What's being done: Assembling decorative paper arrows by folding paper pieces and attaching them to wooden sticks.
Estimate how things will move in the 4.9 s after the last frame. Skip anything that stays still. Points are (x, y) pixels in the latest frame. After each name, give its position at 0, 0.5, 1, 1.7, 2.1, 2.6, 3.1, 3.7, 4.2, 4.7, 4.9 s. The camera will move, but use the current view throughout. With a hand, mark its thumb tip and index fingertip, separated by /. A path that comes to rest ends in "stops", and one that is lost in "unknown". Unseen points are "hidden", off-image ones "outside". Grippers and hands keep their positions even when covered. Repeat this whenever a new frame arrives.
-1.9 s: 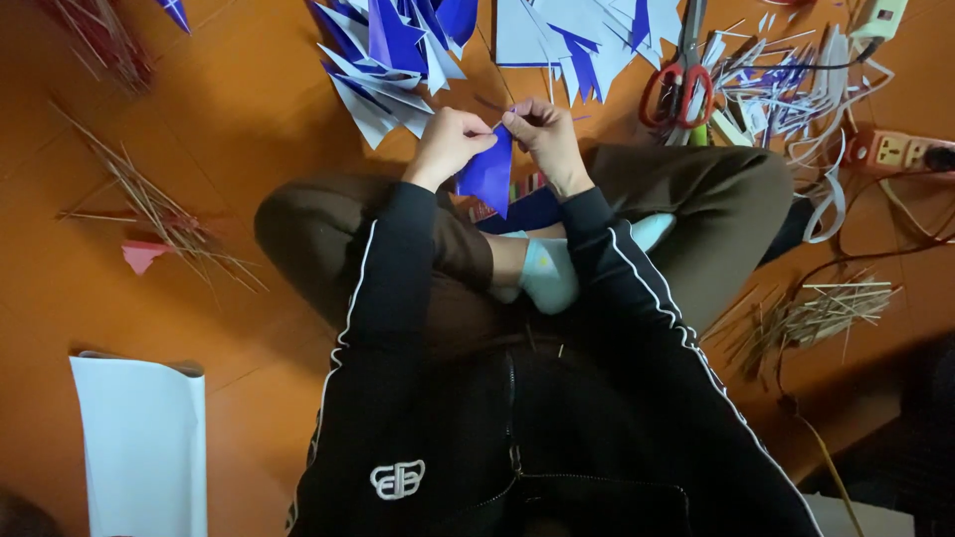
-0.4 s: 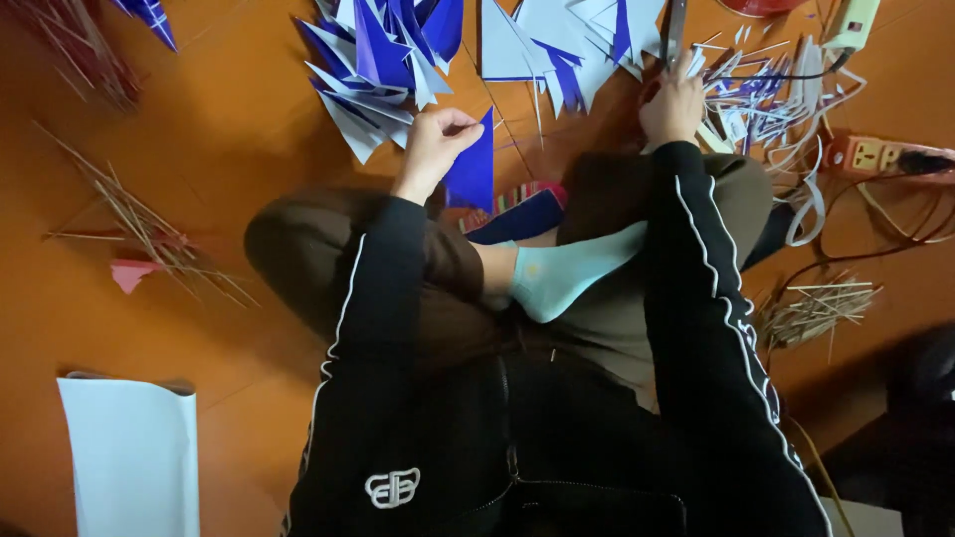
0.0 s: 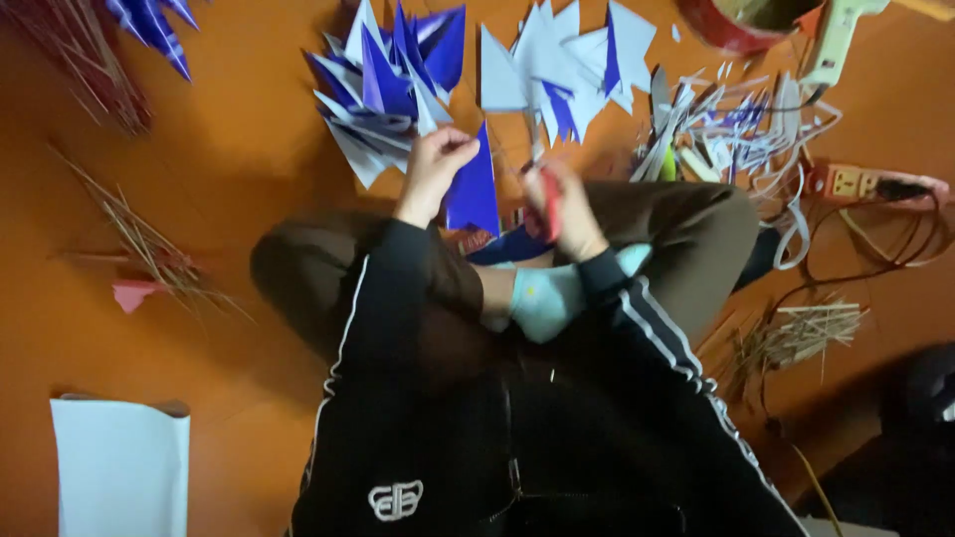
red-handled scissors: (540, 182) (505, 191) (506, 188) (658, 122) (666, 106) (662, 126) stops
blue and white paper triangle: (477, 185) (479, 187) (479, 183) (482, 190) (482, 200) (490, 205) (511, 193) (510, 159) (499, 173) (489, 210) (488, 210)
left hand: (484, 142)/(478, 143) (483, 145)/(478, 147) (485, 142)/(481, 144) (494, 151)/(487, 151) (492, 164)/(492, 164) (504, 172)/(503, 168) (503, 182)/(505, 177) (499, 157)/(482, 132) (490, 168)/(505, 156) (513, 186)/(511, 201) (514, 188)/(504, 210)
right hand: (524, 182)/(528, 176) (492, 202)/(488, 196) (493, 195)/(491, 197) (615, 145)/(628, 136) (656, 97)/(655, 81) (649, 162)/(645, 159) (540, 152)/(548, 160) (548, 148)/(551, 147) (540, 161)/(534, 153) (529, 176)/(524, 180) (528, 174)/(519, 176)

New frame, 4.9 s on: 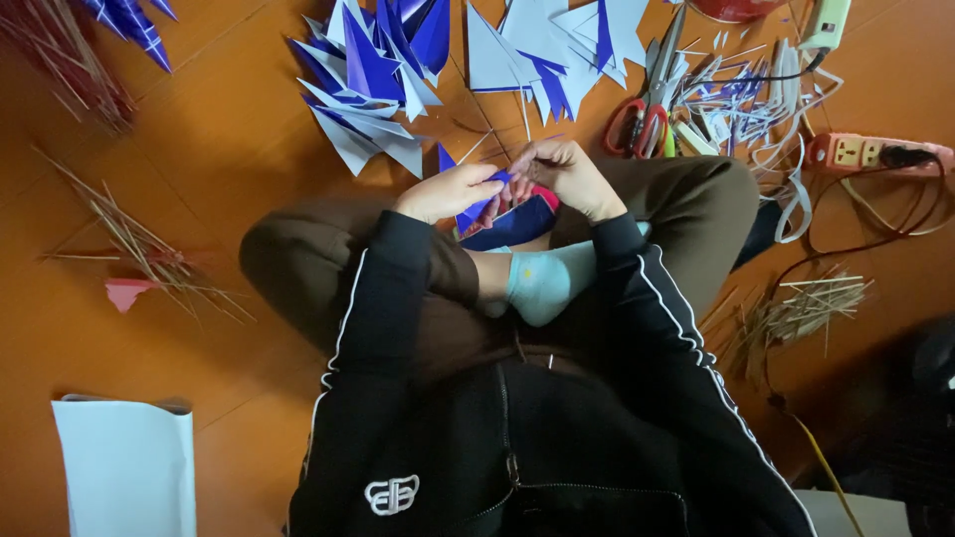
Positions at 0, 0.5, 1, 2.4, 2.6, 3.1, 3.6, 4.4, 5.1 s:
blue and white paper triangle: (480, 204) (488, 196) (487, 195) (510, 172) (512, 163) (478, 146) (469, 152) (471, 151) (481, 157)
left hand: (505, 182)/(496, 204) (509, 182)/(501, 203) (503, 173)/(501, 196) (485, 187)/(487, 186) (469, 173)/(473, 170) (473, 144)/(471, 144) (476, 136)/(470, 133) (464, 138)/(460, 133) (456, 155)/(459, 136)
right hand: (519, 166)/(509, 169) (503, 155)/(508, 170) (511, 145)/(512, 160) (534, 127)/(544, 147) (540, 123)/(548, 145) (506, 157)/(507, 157) (485, 183)/(487, 158) (483, 185)/(494, 185) (498, 162)/(509, 181)

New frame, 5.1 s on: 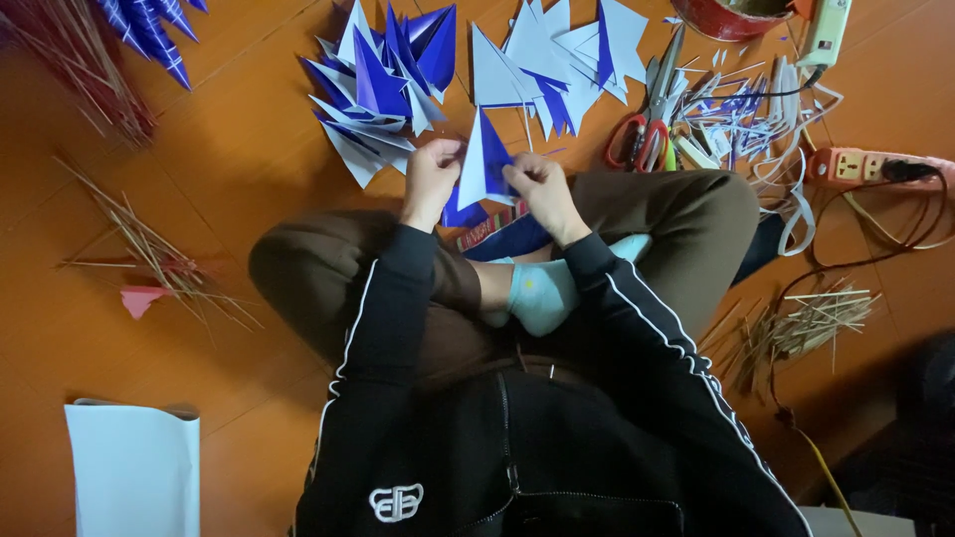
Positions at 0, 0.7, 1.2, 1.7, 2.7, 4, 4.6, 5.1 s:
blue and white paper triangle: (483, 164) (377, 117) (365, 136) stops
blue and white paper triangle: (460, 212) (460, 212) (466, 189) (477, 187) (477, 156) (489, 209) (483, 170) (474, 178)
left hand: (460, 162)/(463, 144) (380, 127)/(343, 100) (454, 186)/(466, 165) (462, 181)/(485, 157) (472, 160)/(453, 184) (495, 191)/(496, 183) (482, 153)/(479, 151) (473, 143)/(470, 143)
right hand: (501, 169)/(511, 188) (492, 193)/(486, 189) (509, 181)/(498, 144) (499, 186)/(490, 151) (520, 153)/(518, 151) (516, 165)/(511, 180) (477, 188)/(493, 208) (474, 199)/(498, 212)

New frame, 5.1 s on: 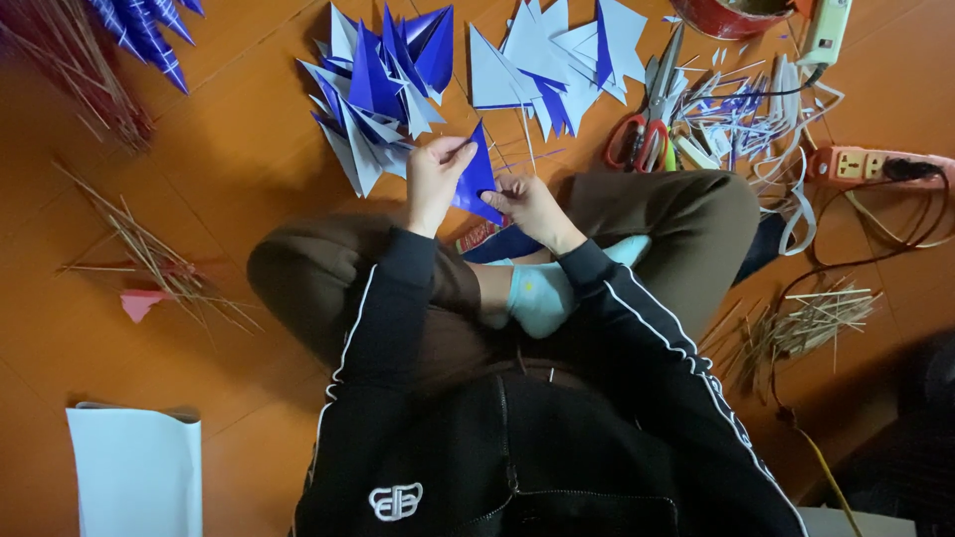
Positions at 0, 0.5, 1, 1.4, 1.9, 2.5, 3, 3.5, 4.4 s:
red-handled scissors: (648, 116) (648, 116) (648, 116) (648, 116) (648, 116) (648, 116) (644, 110) (499, 190) (496, 187)
blue and white paper triangle: (476, 179) (478, 190) (487, 212) (488, 213) (520, 166) (485, 204) (475, 190) stops
left hand: (475, 143)/(472, 143) (481, 150)/(481, 149) (496, 176)/(502, 173) (498, 179)/(501, 178) (484, 182)/(489, 182) (491, 173)/(488, 162) (474, 154)/(476, 155) stops
right hand: (476, 200)/(500, 212) (479, 194)/(492, 193) (494, 164)/(503, 173) (528, 146)/(529, 151) (557, 126)/(566, 137) (599, 125)/(604, 121) (631, 117)/(678, 90) (499, 204)/(492, 195) (490, 200)/(492, 203)

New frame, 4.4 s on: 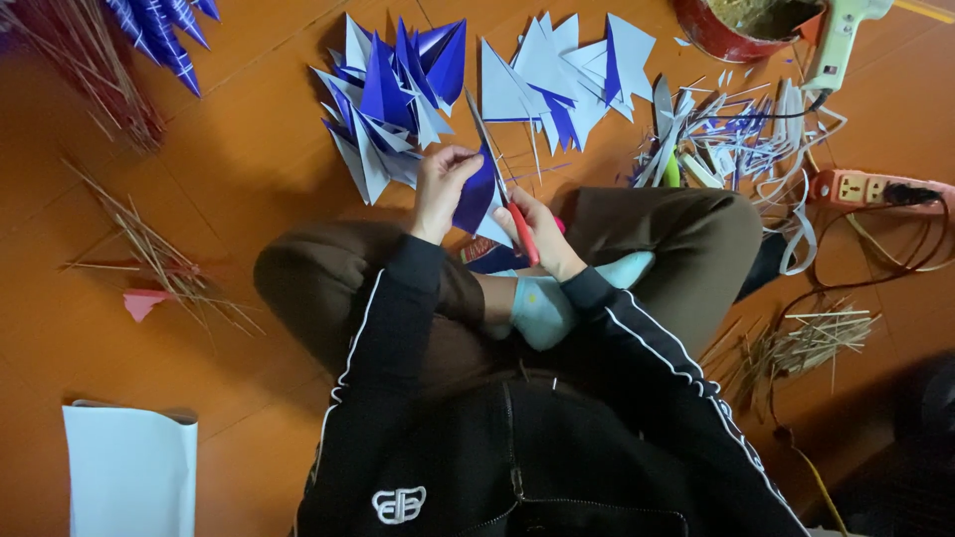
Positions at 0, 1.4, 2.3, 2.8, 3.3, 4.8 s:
red-handled scissors: (506, 198) (657, 135) stops
blue and white paper triangle: (480, 198) (513, 185) (489, 211) (492, 202) (493, 216) (498, 202)
left hand: (485, 158)/(482, 156) (487, 180)/(487, 174) (488, 219)/(502, 177) (501, 189)/(505, 200) (509, 197)/(504, 222) (511, 191)/(504, 209)
right hand: (495, 209)/(497, 211) (542, 157)/(543, 158) (528, 188)/(519, 191) (508, 177)/(501, 177) (507, 171)/(508, 173) (496, 170)/(505, 179)

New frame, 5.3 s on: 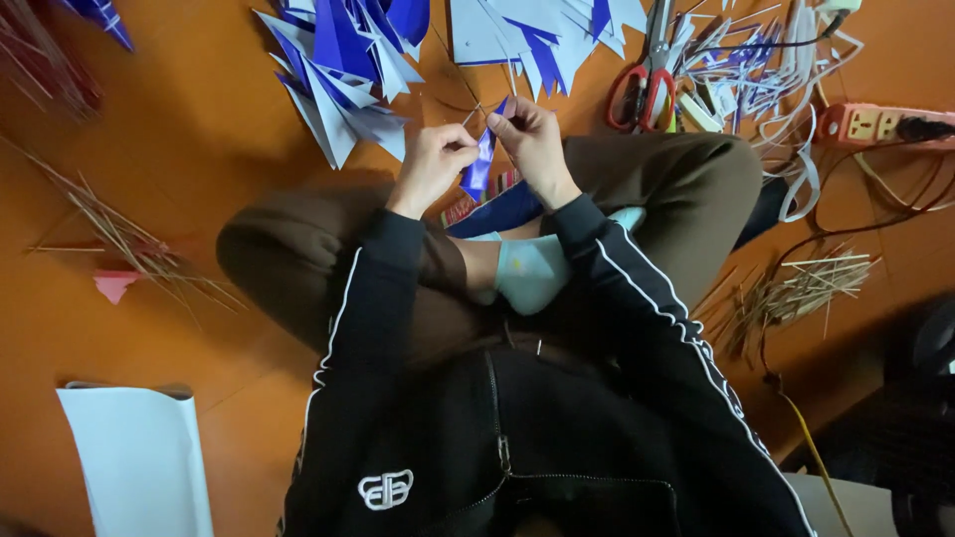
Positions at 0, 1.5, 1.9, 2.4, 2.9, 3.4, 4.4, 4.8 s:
blue and white paper triangle: (480, 160) (445, 128) (454, 132) (465, 111) (431, 116) (356, 98) stops
blue and white paper triangle: hidden hidden hidden hidden (466, 36) (479, 49) (460, 164) (459, 168)
left hand: (474, 154)/(477, 155) (449, 112)/(441, 105) (442, 126)/(450, 111) (446, 139)/(450, 123) (412, 132)/(416, 122) (428, 128)/(429, 124) (445, 156)/(444, 135) (447, 164)/(445, 143)
right hand: (490, 117)/(495, 128) (452, 164)/(455, 141) (468, 150)/(467, 129) (493, 122)/(490, 89) (464, 135)/(450, 126) (488, 88)/(508, 61) (481, 151)/(477, 145) (470, 152)/(474, 144)

